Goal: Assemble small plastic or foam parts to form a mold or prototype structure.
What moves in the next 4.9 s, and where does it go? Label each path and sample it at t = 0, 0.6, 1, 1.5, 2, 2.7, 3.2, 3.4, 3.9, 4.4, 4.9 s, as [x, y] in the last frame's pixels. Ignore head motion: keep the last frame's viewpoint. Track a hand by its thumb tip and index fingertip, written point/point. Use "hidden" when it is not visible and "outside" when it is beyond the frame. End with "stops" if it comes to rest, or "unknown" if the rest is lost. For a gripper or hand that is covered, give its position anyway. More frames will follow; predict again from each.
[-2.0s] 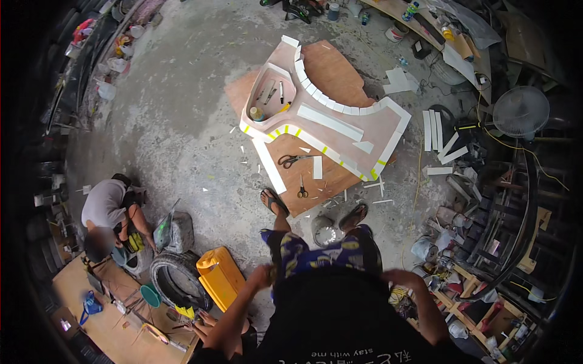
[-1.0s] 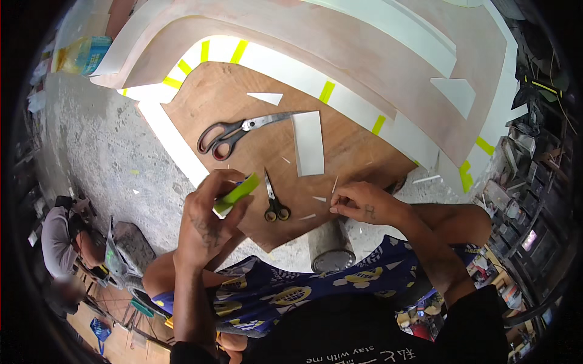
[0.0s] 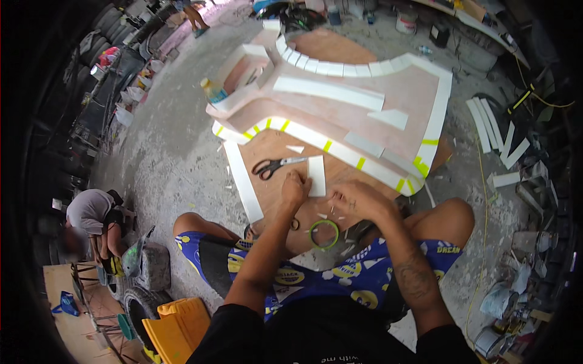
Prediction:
short white rectangular plastic strip: [316, 176] [306, 162] [317, 158] [313, 151] [315, 139] [319, 135] stops
left hand: [309, 177]/[302, 178] [299, 169]/[289, 170] [295, 152]/[297, 154] [303, 146]/[309, 146] [310, 144]/[312, 144] [328, 147]/[328, 146] [332, 154]/[330, 151] [331, 151]/[328, 149] [330, 150]/[324, 147] stops
right hand: [334, 201]/[336, 197] [304, 166]/[308, 170] [328, 160]/[322, 159] [322, 164]/[323, 161] [333, 159]/[335, 156] [338, 157]/[339, 152] stops

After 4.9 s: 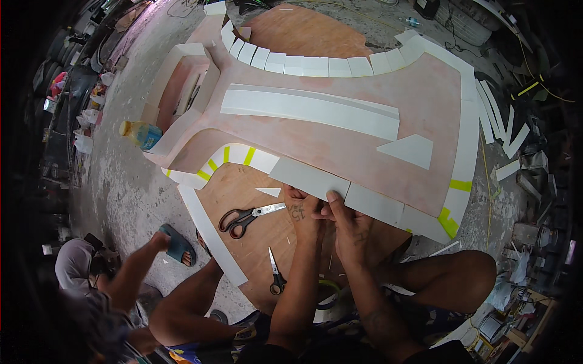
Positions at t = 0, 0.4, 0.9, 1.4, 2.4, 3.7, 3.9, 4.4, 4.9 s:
short white rectangular plastic strip: [309, 179] [310, 179] [310, 180] [310, 180] [312, 178] [311, 179] [312, 178] [317, 168] [319, 167]
left hand: [319, 184]/[305, 172] [319, 183]/[307, 172] [321, 183]/[307, 171] [321, 184]/[306, 172] [323, 182]/[305, 169] [323, 184]/[304, 168] [323, 183]/[304, 167] [327, 177]/[305, 171] [327, 175]/[305, 169]
right hand: [330, 195]/[334, 191] [331, 194]/[336, 188] [331, 195]/[336, 192] [330, 195]/[338, 188] [334, 194]/[340, 185] [333, 194]/[339, 188] [334, 193]/[340, 186] [332, 237]/[349, 222] [342, 197]/[345, 170]

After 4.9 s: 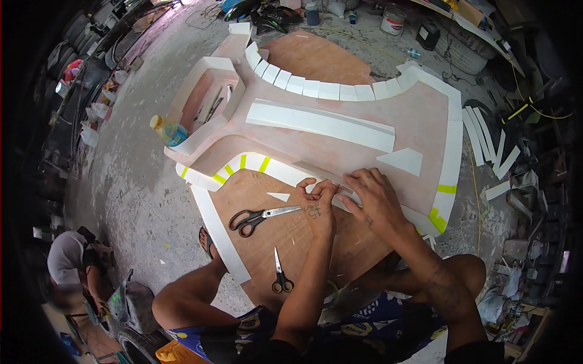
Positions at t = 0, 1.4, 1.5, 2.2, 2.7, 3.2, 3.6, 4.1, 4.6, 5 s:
left hand: [332, 183]/[313, 178] [311, 180]/[306, 171] [312, 181]/[306, 171] [311, 179]/[308, 172] [310, 179]/[309, 171] [310, 181]/[307, 171] [310, 181]/[307, 172] [310, 181]/[305, 174] [306, 178]/[306, 170] [314, 176]/[317, 171]
right hand: [345, 200]/[348, 178] [347, 200]/[348, 182] [348, 201]/[348, 181] [350, 201]/[348, 180] [353, 201]/[351, 181] [353, 201]/[350, 182] [353, 200]/[350, 181] [352, 201]/[350, 182] [345, 201]/[348, 175] [317, 186]/[314, 163]

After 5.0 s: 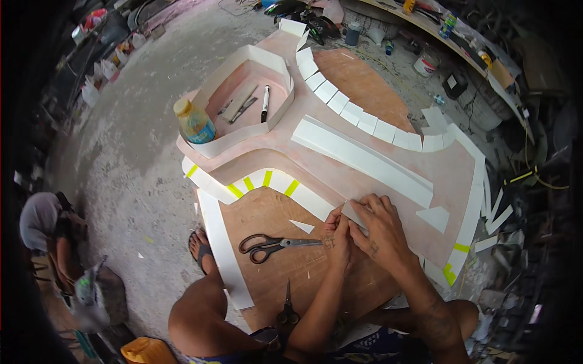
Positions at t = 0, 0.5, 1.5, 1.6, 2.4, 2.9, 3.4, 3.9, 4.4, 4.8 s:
short white rectangular plastic strip: [356, 217] [358, 221] [352, 220] [352, 220] [350, 218] [349, 227] [351, 223] [344, 221] [348, 223] [352, 225]
left hand: [345, 211]/[348, 207] [348, 214]/[350, 209] [336, 211]/[324, 197] [338, 211]/[326, 191] [341, 207]/[335, 189] [339, 207]/[334, 191] [325, 189]/[324, 181] [362, 218]/[350, 205] stops
right hand: [355, 227]/[355, 202] [359, 231]/[353, 204] [354, 235]/[352, 204] [353, 234]/[352, 204] [352, 233]/[350, 203] [346, 237]/[349, 204] [340, 265]/[336, 253] [347, 227]/[342, 222] [349, 232]/[340, 225] [357, 236]/[354, 226]

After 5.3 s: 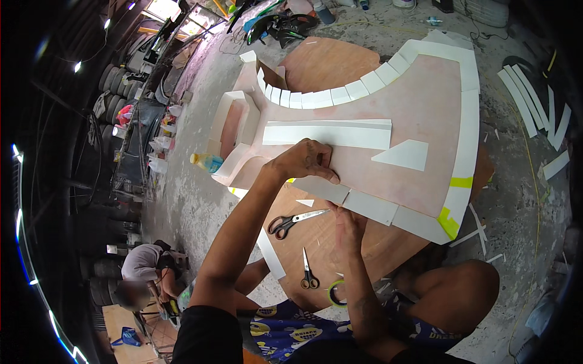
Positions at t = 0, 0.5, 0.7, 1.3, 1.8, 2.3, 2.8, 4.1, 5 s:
large black and red scissors: [294, 218] [294, 218] [294, 218] [280, 220] [336, 198] [338, 184] [339, 194] [277, 243] [277, 243]
small black and yellow scissors: [308, 270] [308, 270] [308, 270] [308, 270] [308, 270] [308, 270] [308, 270] [312, 267] [298, 239]
left hand: [337, 183]/[319, 170] [333, 171]/[321, 166] [292, 167]/[294, 169] [294, 219]/[289, 215] [328, 179]/[344, 180] [335, 170]/[339, 176] [335, 170]/[340, 176] [319, 259]/[311, 256] [319, 226]/[320, 223]
right hand: [346, 204]/[343, 195] [328, 202]/[332, 191] [313, 229]/[317, 217] [344, 180]/[342, 170] [336, 179]/[339, 164] [332, 179]/[328, 159] [337, 182]/[328, 163] [340, 180]/[334, 160] [347, 159]/[330, 157]

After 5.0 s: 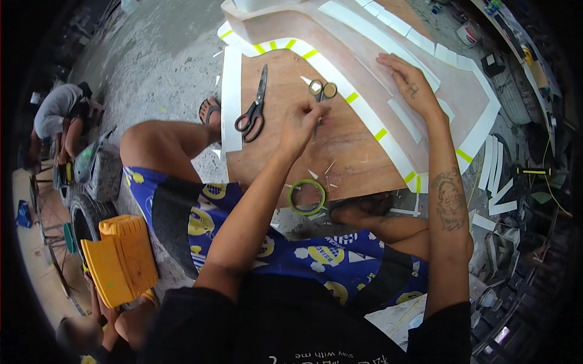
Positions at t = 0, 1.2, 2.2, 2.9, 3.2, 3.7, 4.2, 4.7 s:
small black and yellow scissors: [320, 101] [360, 81] [381, 110] [384, 115] [369, 99] [351, 80] [343, 75] [296, 109]
left hand: [330, 107]/[326, 106] [366, 71]/[361, 76] [391, 103]/[385, 103] [394, 108]/[389, 109] [382, 94]/[378, 94] [362, 75]/[359, 76] [355, 71]/[352, 72] [298, 104]/[292, 93]

